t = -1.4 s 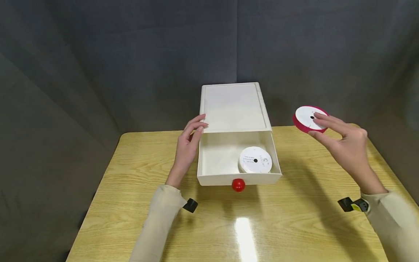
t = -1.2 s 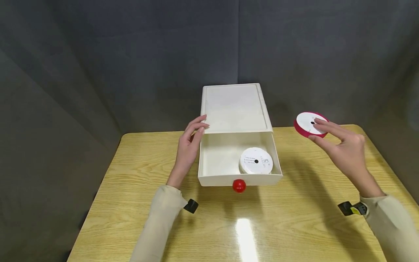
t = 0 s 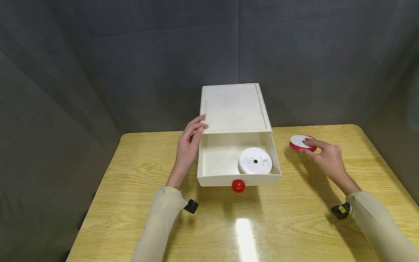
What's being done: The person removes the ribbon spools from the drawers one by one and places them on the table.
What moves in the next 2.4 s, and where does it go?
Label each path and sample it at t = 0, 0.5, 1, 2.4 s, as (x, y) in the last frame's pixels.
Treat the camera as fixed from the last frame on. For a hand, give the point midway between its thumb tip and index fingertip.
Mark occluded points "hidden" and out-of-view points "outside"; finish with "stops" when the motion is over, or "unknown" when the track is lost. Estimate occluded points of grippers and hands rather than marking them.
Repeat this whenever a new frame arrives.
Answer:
red ribbon spool: (302, 143) (300, 149) (299, 151) (297, 155)
right hand: (298, 146) (296, 151) (295, 154) (288, 139)

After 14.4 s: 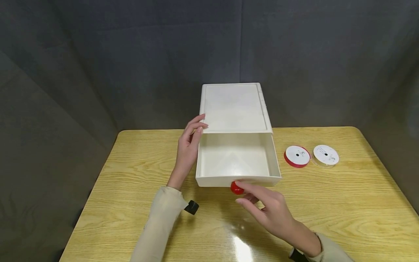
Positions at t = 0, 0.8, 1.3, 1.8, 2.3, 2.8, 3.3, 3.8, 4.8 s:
white top drawer with red knob: (238, 181) (236, 167) (236, 154) (234, 146) (234, 143) stops
right hand: (236, 190) (233, 172) (232, 159) (232, 151) (232, 147) (231, 145) (236, 150) (232, 160) (229, 159)

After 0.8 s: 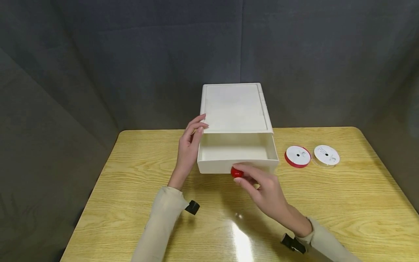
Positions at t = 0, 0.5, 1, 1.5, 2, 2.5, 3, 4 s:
white top drawer with red knob: (237, 167) (236, 154) (235, 146) (235, 143) stops
right hand: (233, 172) (233, 159) (232, 151) (232, 147) (232, 145) (237, 150) (233, 160) (230, 159)

